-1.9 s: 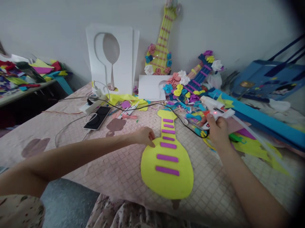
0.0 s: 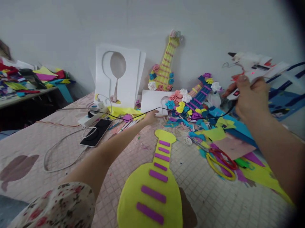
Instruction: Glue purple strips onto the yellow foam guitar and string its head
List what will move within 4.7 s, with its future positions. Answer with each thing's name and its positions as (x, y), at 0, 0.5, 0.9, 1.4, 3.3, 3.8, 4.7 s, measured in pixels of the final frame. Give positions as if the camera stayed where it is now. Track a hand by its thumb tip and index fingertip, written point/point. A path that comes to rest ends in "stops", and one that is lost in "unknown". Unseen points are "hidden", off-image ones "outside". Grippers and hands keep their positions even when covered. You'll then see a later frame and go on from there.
yellow foam guitar with purple strips: (156, 183) (156, 183) (156, 183) (155, 188) (155, 177) (154, 181) (154, 181)
white hot glue gun: (254, 67) (223, 88) (217, 100) (222, 126) hidden (217, 132) (205, 133)
left hand: (157, 121)/(160, 115) (157, 123)/(160, 121) (143, 133)/(147, 128) (157, 184)/(149, 166) (143, 160)/(141, 162) (139, 165)/(138, 166) (152, 130)/(157, 127)
right hand: (238, 76)/(235, 79) (213, 94)/(209, 98) (208, 107)/(205, 113) (212, 131)/(207, 137) unknown

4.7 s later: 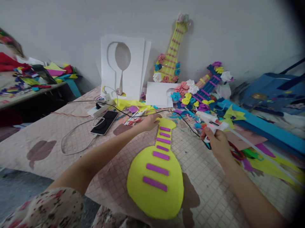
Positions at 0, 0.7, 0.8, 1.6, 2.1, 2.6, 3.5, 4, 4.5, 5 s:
white hot glue gun: (211, 123) (204, 125) (202, 125) (201, 126) (195, 129) (194, 128) (178, 116) (172, 116) stops
left hand: (157, 121)/(161, 119) (156, 120)/(159, 117) (155, 122)/(158, 119) (151, 130)/(147, 134) (150, 138)/(150, 139) (149, 154)/(151, 143) (149, 152)/(153, 150) (149, 157)/(152, 155) stops
right hand: (205, 128)/(203, 135) (199, 130)/(199, 137) (198, 130)/(198, 137) (196, 131)/(195, 136) (190, 134)/(193, 141) (190, 134)/(189, 133) (177, 121)/(185, 128) (171, 122)/(177, 126) (171, 121)/(177, 125) (170, 121)/(175, 124)

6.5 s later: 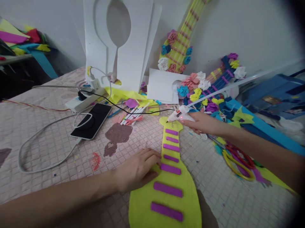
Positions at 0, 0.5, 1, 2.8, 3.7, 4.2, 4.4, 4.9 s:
white hot glue gun: (181, 115) (178, 112) (186, 114) hidden (188, 117) (198, 112) (197, 113) (193, 116)
left hand: (157, 173)/(164, 167) (158, 173)/(171, 166) (159, 175)/(175, 168) stops
right hand: (179, 122)/(184, 126) (176, 119)/(189, 123) (186, 120)/(197, 126) unknown

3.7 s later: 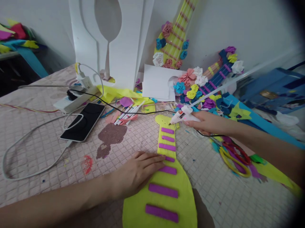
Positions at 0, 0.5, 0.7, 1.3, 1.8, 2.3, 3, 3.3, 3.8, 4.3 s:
white hot glue gun: (184, 115) (194, 109) (193, 111) (189, 114) (188, 114) (190, 113) (193, 111) (180, 111) (175, 111) (192, 116)
right hand: (183, 123)/(192, 125) (191, 119)/(201, 124) unknown

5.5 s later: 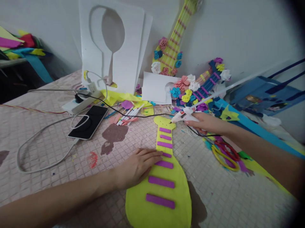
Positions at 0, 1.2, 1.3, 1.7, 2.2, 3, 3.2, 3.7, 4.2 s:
yellow foam guitar with purple strips: (162, 174) (162, 174) (163, 175) (160, 164) (160, 143) stops
white hot glue gun: (184, 116) (251, 106) (261, 105) (267, 114) (253, 122) (203, 154) (206, 153) (170, 167) (167, 167)
left hand: (154, 168)/(166, 160) (165, 213)/(179, 186) outside/(189, 213) (164, 224)/(180, 194) (165, 189)/(175, 163) (142, 148)/(150, 141) (142, 147)/(150, 142) (142, 151)/(149, 147) (142, 151)/(149, 147)
right hand: (185, 122)/(190, 125) (234, 110)/(236, 116) (244, 110)/(246, 114) (248, 118)/(244, 121) (237, 127)/(237, 136) (202, 167)/(207, 172) (203, 167)/(207, 171) (170, 178)/(174, 180) (168, 179)/(168, 177)

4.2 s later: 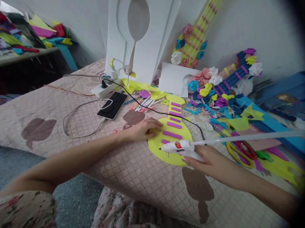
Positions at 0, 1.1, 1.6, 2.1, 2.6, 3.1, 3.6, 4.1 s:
white hot glue gun: (182, 148) (175, 145) (191, 148) (191, 150) (188, 149) (186, 148) (201, 152) (199, 152)
right hand: (183, 157)/(182, 158) (176, 152)/(171, 149) (192, 158)/(189, 157) (192, 159)/(187, 157) (190, 158)/(186, 157) (188, 156)/(187, 156) (204, 162)/(201, 161) (202, 162)/(192, 154)

